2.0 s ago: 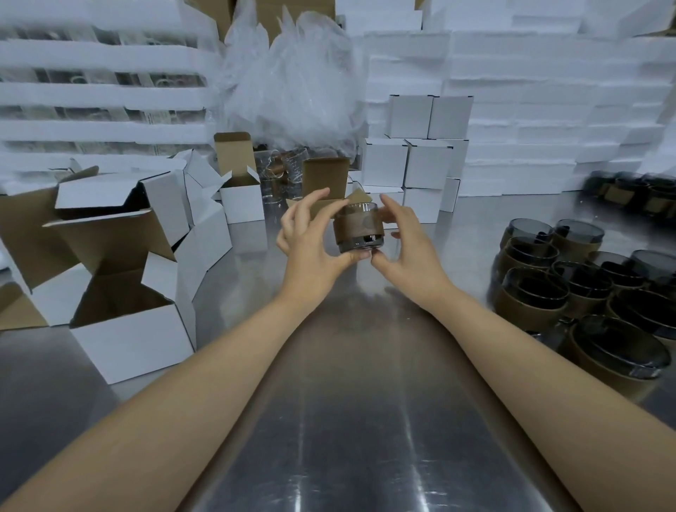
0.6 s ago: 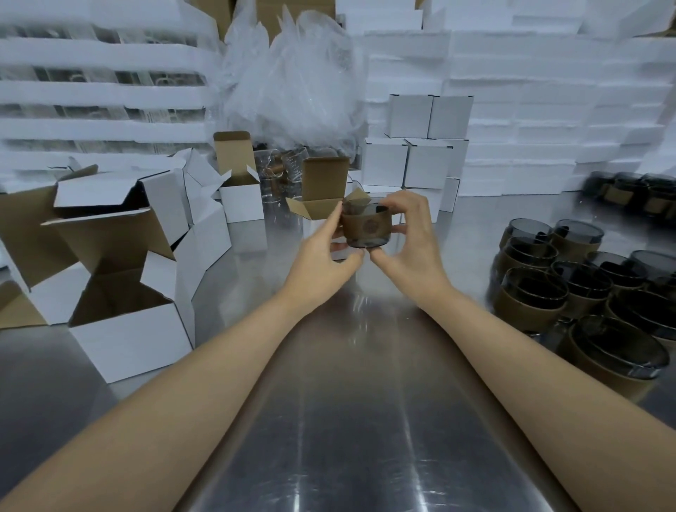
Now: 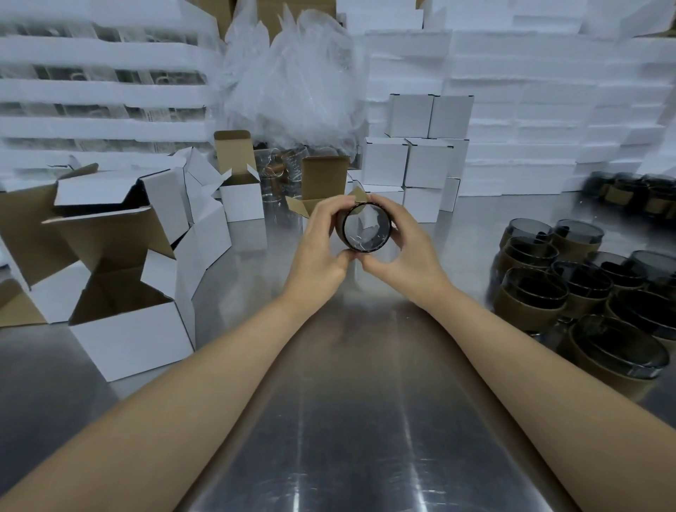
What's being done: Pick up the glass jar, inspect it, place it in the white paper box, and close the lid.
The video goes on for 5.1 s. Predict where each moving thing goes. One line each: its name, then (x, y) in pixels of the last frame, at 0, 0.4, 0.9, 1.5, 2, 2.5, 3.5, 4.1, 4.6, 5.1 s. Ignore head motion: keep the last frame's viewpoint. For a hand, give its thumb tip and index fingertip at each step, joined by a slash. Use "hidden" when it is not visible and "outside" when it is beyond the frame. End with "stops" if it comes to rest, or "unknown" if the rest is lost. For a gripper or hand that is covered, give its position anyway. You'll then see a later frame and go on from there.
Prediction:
smoked glass jar with brown sleeve: (364, 227) (360, 214) (360, 227) (359, 223) (364, 209) (361, 220) hidden hidden hidden hidden
white paper box: (320, 204) (320, 204) (320, 204) (320, 204) (332, 217) (361, 245) (365, 247) (364, 252) (349, 238) (333, 215)
left hand: (353, 255)/(356, 202) (361, 232)/(339, 188) (346, 216)/(351, 212) (350, 249)/(346, 197) (331, 234)/(331, 222) (352, 239)/(341, 234) (346, 230)/(361, 232) (352, 223)/(355, 216) (328, 221)/(334, 212) (293, 226)/(298, 215)
right hand: (359, 254)/(367, 197) (365, 238)/(380, 194) (384, 212)/(366, 232) (360, 233)/(376, 203) (359, 230)/(389, 197) (363, 232)/(376, 218) (381, 228)/(382, 210) (375, 221)/(371, 212) (369, 253)/(357, 215) (333, 254)/(326, 238)

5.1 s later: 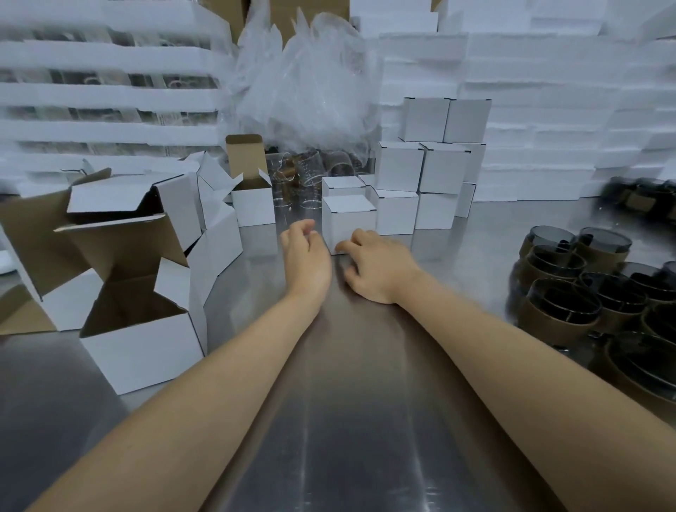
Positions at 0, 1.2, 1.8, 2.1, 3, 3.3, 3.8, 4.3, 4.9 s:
white paper box: (143, 325) (142, 325) (357, 220) (375, 241) (368, 249) (366, 247) (369, 243) (369, 242) (366, 230)
smoked glass jar with brown sleeve: (557, 311) (557, 311) (557, 311) (557, 311) (557, 311) (557, 311) (571, 304) (452, 252) (424, 240)
right hand: (347, 261)/(340, 244) (163, 338)/(158, 264) (354, 235)/(392, 185) (367, 255)/(394, 202) (371, 248)/(387, 222) (382, 242)/(389, 225) (483, 273)/(490, 265) (425, 260)/(402, 229) (403, 236)/(436, 218)

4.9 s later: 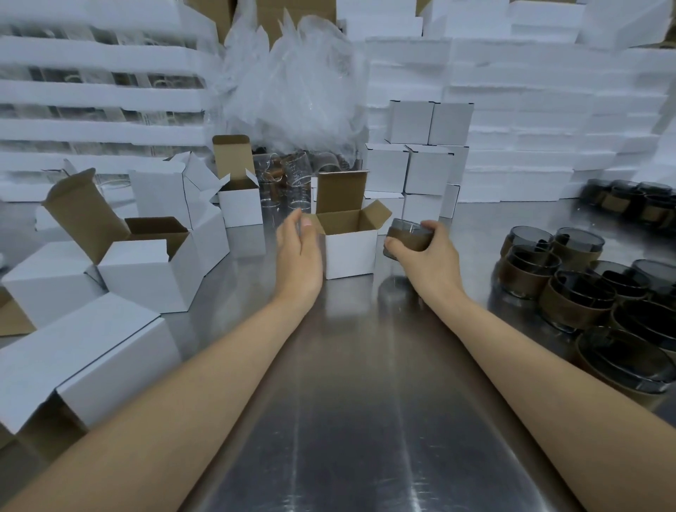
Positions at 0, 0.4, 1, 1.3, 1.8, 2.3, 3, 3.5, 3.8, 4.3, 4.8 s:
smoked glass jar with brown sleeve: (408, 240) (384, 236) (373, 235) (371, 232) (350, 228) (352, 230) (366, 227) (374, 234) (377, 232) (381, 226) (373, 229)
left hand: (302, 219)/(301, 207) (373, 263)/(370, 213) (356, 254)/(352, 199) (355, 255)/(348, 200) (366, 247)/(349, 196) (368, 248)/(341, 202) (362, 252)/(336, 211) (373, 256)/(367, 205) (377, 255)/(361, 195) (383, 251)/(353, 190) (378, 243)/(348, 192)
right hand: (388, 237)/(420, 219) (356, 234)/(390, 209) (348, 264)/(385, 199) (345, 258)/(386, 195) (340, 252)/(367, 187) (343, 255)/(365, 192) (355, 255)/(383, 198) (374, 260)/(380, 206) (365, 260)/(375, 224) (350, 263)/(382, 211) (349, 265)/(384, 195)

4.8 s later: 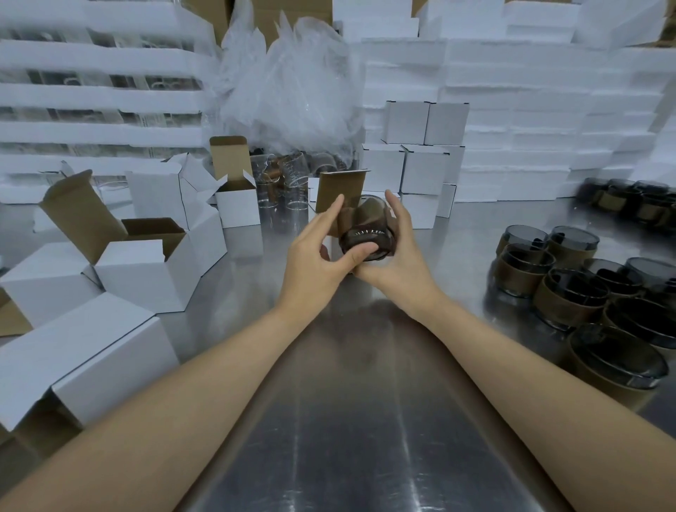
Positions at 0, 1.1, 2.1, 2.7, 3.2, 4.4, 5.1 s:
white paper box: (337, 227) (337, 227) (337, 227) (337, 227) (337, 227) (354, 257) (355, 256)
smoked glass jar with brown sleeve: (367, 228) (364, 216) (360, 219) (343, 232) (333, 241) (360, 215) (357, 237)
left hand: (372, 242)/(343, 192) (352, 242)/(343, 185) (366, 240)/(333, 190) (331, 219)/(334, 200) (305, 217)/(323, 199) (361, 244)/(348, 247) (345, 230)/(315, 207)
right hand: (345, 265)/(379, 195) (364, 231)/(369, 200) (356, 248)/(383, 200) (336, 254)/(359, 197) (347, 234)/(345, 206) (383, 209)/(376, 202) (413, 212)/(407, 184)

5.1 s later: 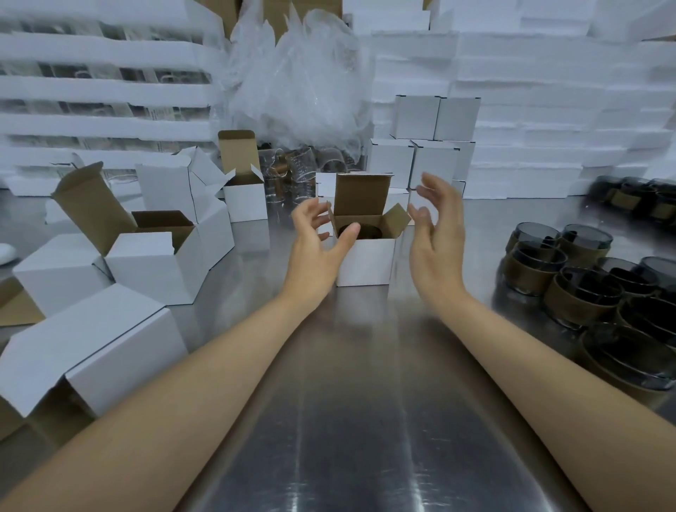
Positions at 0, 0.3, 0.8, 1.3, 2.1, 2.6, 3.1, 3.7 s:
white paper box: (365, 249) (366, 251) (371, 260) (374, 261) (364, 257) (355, 242) (359, 230) (337, 166)
left hand: (353, 225)/(323, 201) (332, 217)/(343, 227) (361, 228)/(354, 228) (348, 228)/(359, 214) (342, 221)/(357, 221) (340, 225)/(333, 212) (331, 256)/(339, 236) (330, 263)/(347, 228)
right hand: (423, 207)/(417, 179) (402, 207)/(418, 183) (374, 229)/(366, 201) (393, 220)/(400, 232) (379, 229)/(369, 220) (378, 259)/(366, 220) (349, 256)/(372, 215) (324, 175)/(350, 147)

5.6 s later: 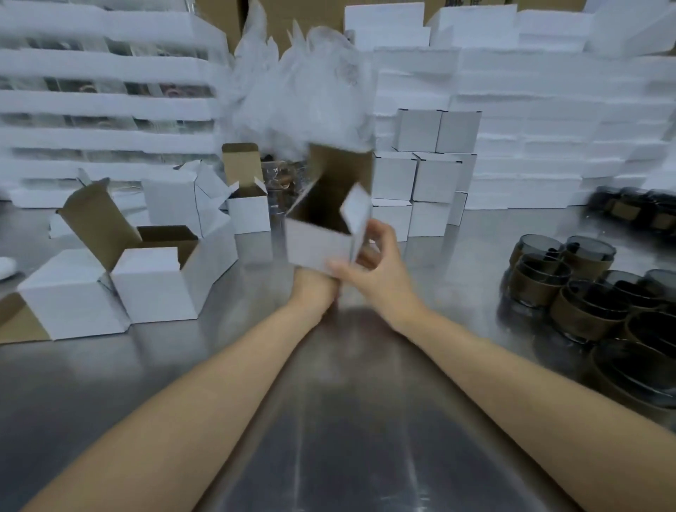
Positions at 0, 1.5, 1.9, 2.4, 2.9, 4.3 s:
white paper box: (327, 224) (369, 256) (376, 257) (354, 250) (348, 248) (347, 226)
smoked glass jar with brown sleeve: (537, 281) (537, 281) (546, 281) (450, 251) (408, 259) (368, 250)
left hand: (332, 262)/(341, 256) (382, 266)/(349, 228) (381, 269)/(353, 229) (363, 259)/(311, 222) (353, 257)/(302, 222) (354, 261)/(350, 227)
right hand: (325, 263)/(359, 221) (394, 231)/(384, 252) (472, 257)/(482, 241) (419, 260)/(399, 209) (388, 277)/(422, 243) (345, 272)/(380, 218)

